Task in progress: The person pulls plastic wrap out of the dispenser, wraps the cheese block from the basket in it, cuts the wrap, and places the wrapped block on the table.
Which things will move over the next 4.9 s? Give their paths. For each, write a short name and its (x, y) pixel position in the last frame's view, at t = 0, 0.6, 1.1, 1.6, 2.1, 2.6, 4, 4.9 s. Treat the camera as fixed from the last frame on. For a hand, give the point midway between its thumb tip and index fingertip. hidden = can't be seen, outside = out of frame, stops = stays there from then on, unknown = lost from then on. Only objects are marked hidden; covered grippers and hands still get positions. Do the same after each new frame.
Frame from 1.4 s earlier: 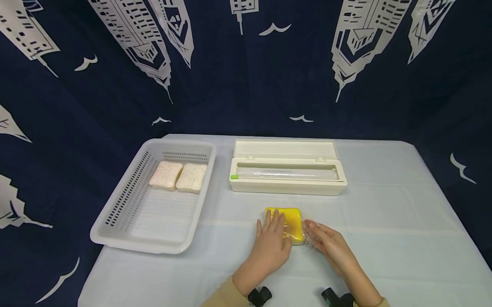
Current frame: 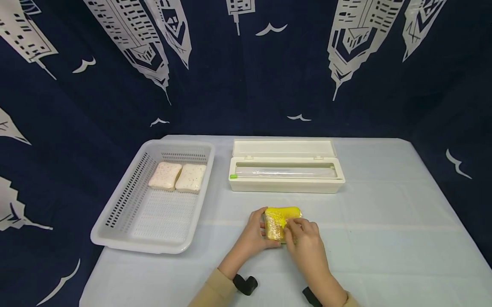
left hand: (279, 225) (278, 225) (278, 225) (278, 225) (278, 225) (269, 216) (267, 220) (246, 212)
right hand: (294, 227) (314, 228) (302, 243) (297, 227) (303, 223) (307, 215) (308, 219) (299, 223)

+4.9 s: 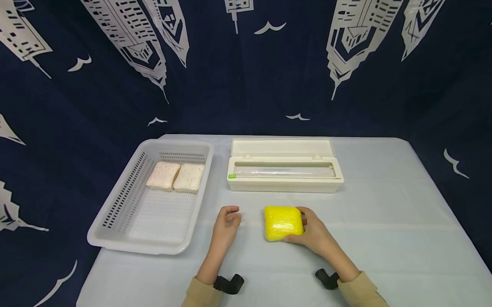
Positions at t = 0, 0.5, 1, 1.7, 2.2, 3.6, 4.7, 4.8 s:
yellow cheese block in plastic wrap: (284, 223) (365, 199) (366, 195) stops
clear plastic wrap sheet: hidden hidden hidden hidden hidden (282, 170) (288, 151) (288, 149)
left hand: (245, 212) (244, 213) (246, 216) (241, 187) (246, 176) (246, 167) (243, 136) (243, 132)
right hand: (298, 223) (380, 200) (383, 192) (352, 174) (332, 171) (329, 165) (346, 136) (348, 132)

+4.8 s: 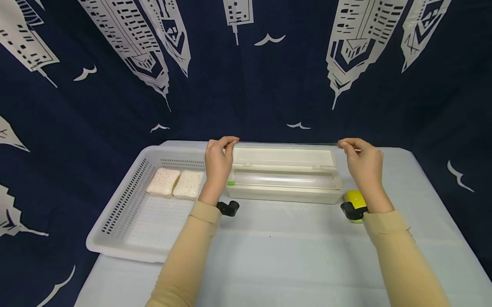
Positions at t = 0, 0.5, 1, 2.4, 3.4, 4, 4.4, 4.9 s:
clear plastic wrap sheet: (287, 158) (292, 146) (294, 139) (287, 224) (284, 230) stops
left hand: (242, 140) (244, 117) (240, 105) (231, 252) (237, 276) (237, 273) stops
right hand: (347, 142) (362, 119) (374, 107) (365, 256) (344, 279) stops

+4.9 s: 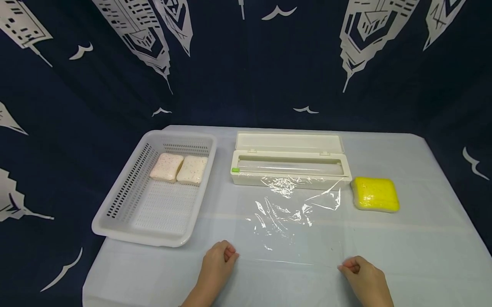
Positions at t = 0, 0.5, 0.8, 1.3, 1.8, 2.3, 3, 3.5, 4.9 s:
white speckled cheese block: (192, 170) (192, 170) (192, 170) (192, 170) (192, 170) (194, 171) (184, 163) (208, 148) (288, 219)
left hand: (242, 256) (240, 254) (233, 241) (174, 162) (194, 165) (198, 177) (182, 164) (205, 156) (285, 216)

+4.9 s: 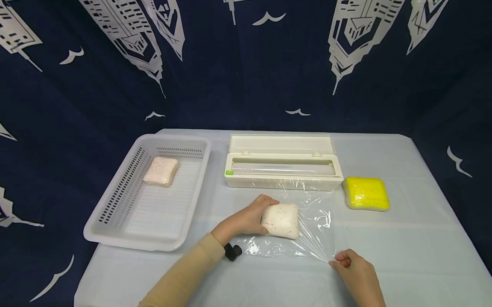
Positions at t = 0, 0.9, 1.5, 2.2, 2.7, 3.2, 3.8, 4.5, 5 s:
clear plastic wrap sheet: (284, 218) (282, 217) (283, 215) (283, 207) stops
left hand: (278, 217) (244, 251) (241, 246) (241, 224) (240, 218) (242, 216) (244, 217) (246, 220) (255, 223)
right hand: (339, 261) (334, 261) (338, 261) (339, 232) (327, 232) (332, 223) (333, 226) (320, 230) (319, 231)

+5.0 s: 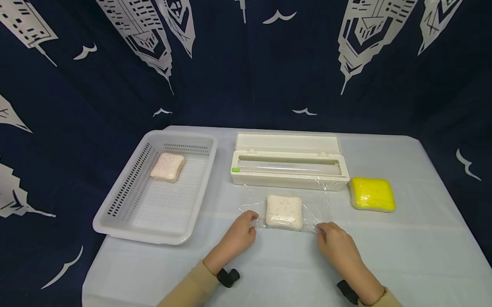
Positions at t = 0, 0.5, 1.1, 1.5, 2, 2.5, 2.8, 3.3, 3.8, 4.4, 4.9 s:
left hand: (260, 221) (240, 181) (243, 180) (246, 180) (246, 180) (241, 175) (241, 174) (239, 175) (239, 177) (239, 181) (237, 183)
right hand: (325, 231) (346, 191) (341, 185) (338, 184) (343, 184) (349, 177) (348, 176) (349, 179) (350, 182) stops

